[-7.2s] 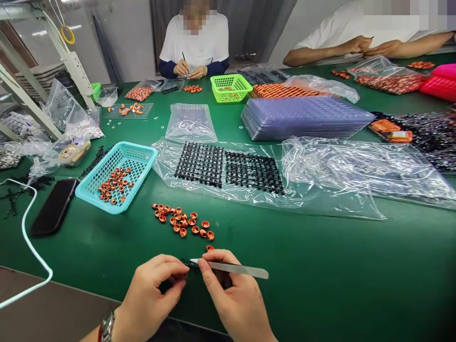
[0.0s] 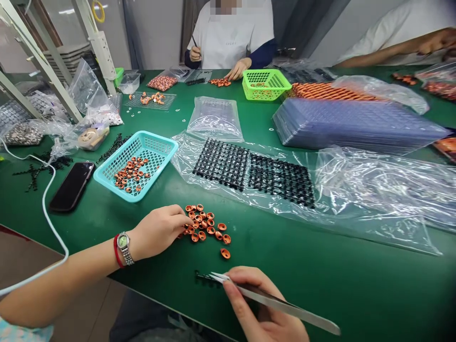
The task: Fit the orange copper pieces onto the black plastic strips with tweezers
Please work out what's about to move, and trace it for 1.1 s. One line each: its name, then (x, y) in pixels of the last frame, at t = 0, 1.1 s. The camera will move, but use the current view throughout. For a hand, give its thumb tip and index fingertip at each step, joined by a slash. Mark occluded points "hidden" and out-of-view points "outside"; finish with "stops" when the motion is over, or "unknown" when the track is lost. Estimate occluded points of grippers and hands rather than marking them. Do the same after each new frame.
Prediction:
left hand: (182, 224)/(193, 227) (196, 293)/(209, 300)

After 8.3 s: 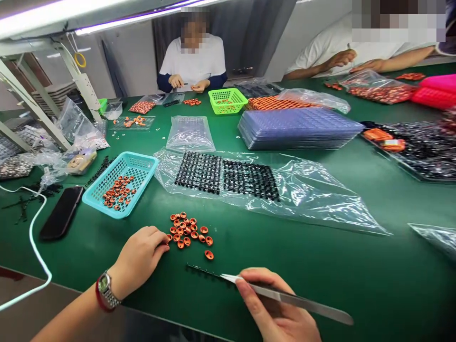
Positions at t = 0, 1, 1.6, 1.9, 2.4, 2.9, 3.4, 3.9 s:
metal tweezers: (286, 298) (275, 302) (277, 298) (277, 299) (235, 298) (249, 296) (350, 320) (330, 313)
black plastic strip: (213, 275) (232, 262) (237, 267) (238, 267) (226, 274) (217, 275) (218, 284) (214, 281)
left hand: (163, 240)/(169, 246) (175, 289)/(183, 293) (185, 291)/(192, 299) (187, 292)/(194, 301) (194, 300)/(206, 311) (191, 297)/(204, 308) (232, 322)/(236, 333) (230, 312)/(246, 323)
right hand: (237, 281)/(240, 285) (250, 271)/(246, 273) (256, 272)/(255, 269) (257, 275)/(254, 279) (246, 317)/(224, 312) (244, 286)/(228, 286) (321, 303)/(292, 292) (275, 279)/(284, 302)

